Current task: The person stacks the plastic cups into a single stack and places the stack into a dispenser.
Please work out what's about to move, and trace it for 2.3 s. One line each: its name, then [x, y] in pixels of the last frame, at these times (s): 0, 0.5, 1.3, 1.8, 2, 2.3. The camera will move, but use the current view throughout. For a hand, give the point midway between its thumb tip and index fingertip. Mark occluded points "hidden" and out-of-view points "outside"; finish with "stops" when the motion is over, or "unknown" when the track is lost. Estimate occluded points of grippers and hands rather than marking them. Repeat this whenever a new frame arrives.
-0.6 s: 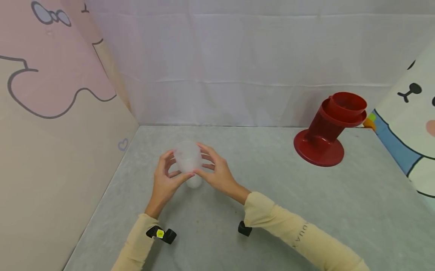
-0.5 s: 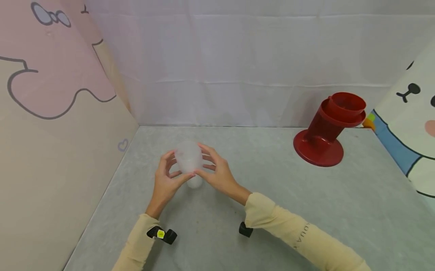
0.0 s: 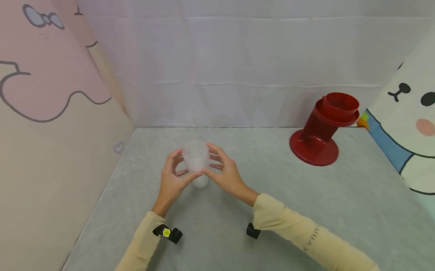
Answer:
stack of translucent plastic cups: [197, 160] [209, 154] [235, 148] [254, 137] [264, 132] [277, 125]
left hand: [190, 161] [203, 155] [229, 148] [248, 139] [257, 134] [270, 128]
right hand: [203, 158] [216, 152] [243, 146] [264, 136] [274, 132] [287, 125]

